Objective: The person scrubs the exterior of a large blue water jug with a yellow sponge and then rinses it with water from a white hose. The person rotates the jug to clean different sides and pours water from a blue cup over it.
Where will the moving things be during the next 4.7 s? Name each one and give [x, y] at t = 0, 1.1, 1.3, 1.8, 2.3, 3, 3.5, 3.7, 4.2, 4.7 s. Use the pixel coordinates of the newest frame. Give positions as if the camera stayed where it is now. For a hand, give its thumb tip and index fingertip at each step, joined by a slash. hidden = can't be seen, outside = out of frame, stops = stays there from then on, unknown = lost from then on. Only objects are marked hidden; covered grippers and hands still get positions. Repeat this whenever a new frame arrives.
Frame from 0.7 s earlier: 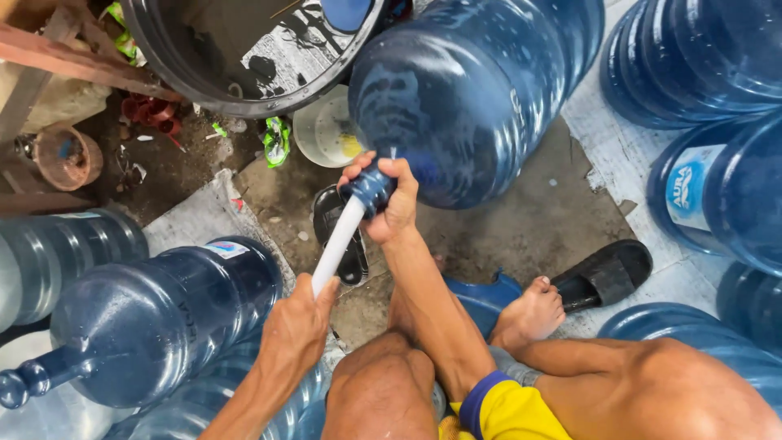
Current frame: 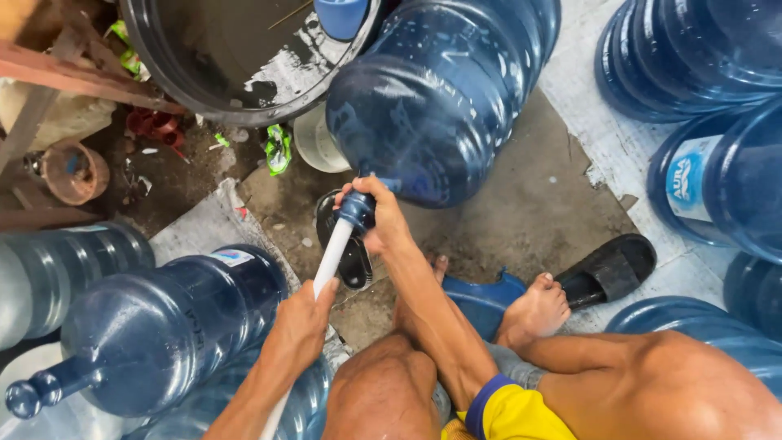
large blue water jug: [434, 92] [453, 82] [446, 77] [447, 90] [450, 75] [446, 70] [444, 84] [450, 72] [446, 82] [447, 75]
white long-handled scrubbing stick: [330, 260] [345, 245] [354, 245] [351, 258] [358, 248] [363, 236] [353, 253] [380, 242] [363, 248] [366, 238]
left hand: [334, 282]/[319, 310] [348, 275]/[326, 292] [353, 255]/[351, 293] [354, 271]/[346, 301] [353, 254]/[355, 293] [363, 254]/[362, 290] [358, 279]/[337, 289] [378, 269]/[370, 293] [362, 261]/[360, 295] [367, 253]/[368, 287]
right hand: [356, 184]/[355, 187] [373, 163]/[366, 176] [383, 154]/[367, 156] [365, 184]/[360, 189] [375, 168]/[365, 169] [390, 160]/[376, 151] [371, 190]/[371, 196] [399, 161]/[391, 169] [376, 181]/[374, 172] [387, 160]/[379, 156]

